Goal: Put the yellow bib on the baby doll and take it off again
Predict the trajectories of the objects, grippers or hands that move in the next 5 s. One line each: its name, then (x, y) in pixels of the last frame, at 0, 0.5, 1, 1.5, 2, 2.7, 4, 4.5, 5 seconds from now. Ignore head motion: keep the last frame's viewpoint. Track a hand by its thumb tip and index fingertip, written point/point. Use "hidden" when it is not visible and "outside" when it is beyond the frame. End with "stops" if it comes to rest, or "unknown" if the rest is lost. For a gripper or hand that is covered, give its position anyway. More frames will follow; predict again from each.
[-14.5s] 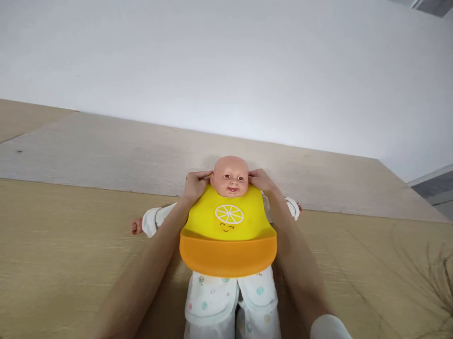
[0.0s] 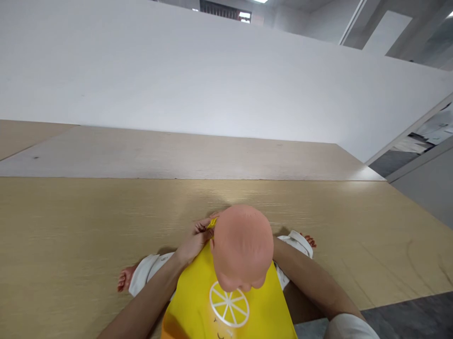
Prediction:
yellow bib with orange pocket: (228, 306) (228, 306) (230, 301) (229, 295) (228, 293) (228, 291) (227, 287) (248, 302) (371, 280)
left hand: (224, 234)/(227, 227) (219, 239)/(226, 239) (220, 221)/(219, 219) (211, 224)/(218, 223) (210, 223)/(215, 224) (207, 218)/(211, 221) (208, 216)/(205, 208) (234, 274)/(232, 250) (173, 284)/(175, 281)

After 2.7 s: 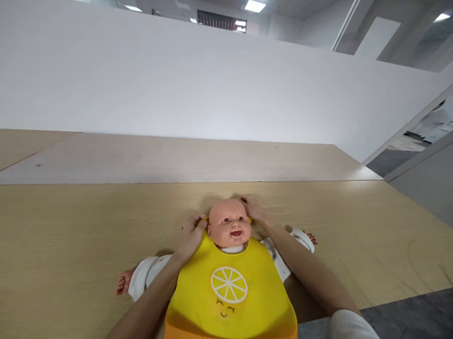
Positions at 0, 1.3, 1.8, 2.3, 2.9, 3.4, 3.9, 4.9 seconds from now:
yellow bib with orange pocket: (229, 294) (228, 289) (250, 307) (399, 314) (361, 253) stops
left hand: (207, 221)/(211, 223) (208, 218)/(205, 210) (233, 272)/(232, 250) (175, 287)/(176, 283) (173, 290)/(176, 284) (170, 292)/(173, 283) (170, 295)/(174, 286) (213, 296)/(195, 273)
right hand: (237, 203)/(240, 208) (235, 217)/(240, 218) (243, 298)/(239, 283) (389, 217)/(405, 234) (404, 224)/(410, 224) (420, 224)/(434, 221) (417, 241)/(417, 236) (240, 251)/(237, 231)

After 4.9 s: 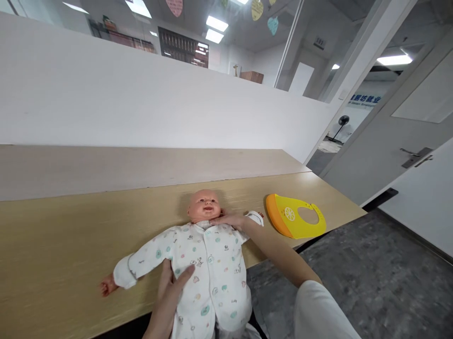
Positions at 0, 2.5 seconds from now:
baby doll in white pajamas: (209, 270) (200, 201)
left hand: (190, 261)/(174, 256) (192, 188)/(183, 188)

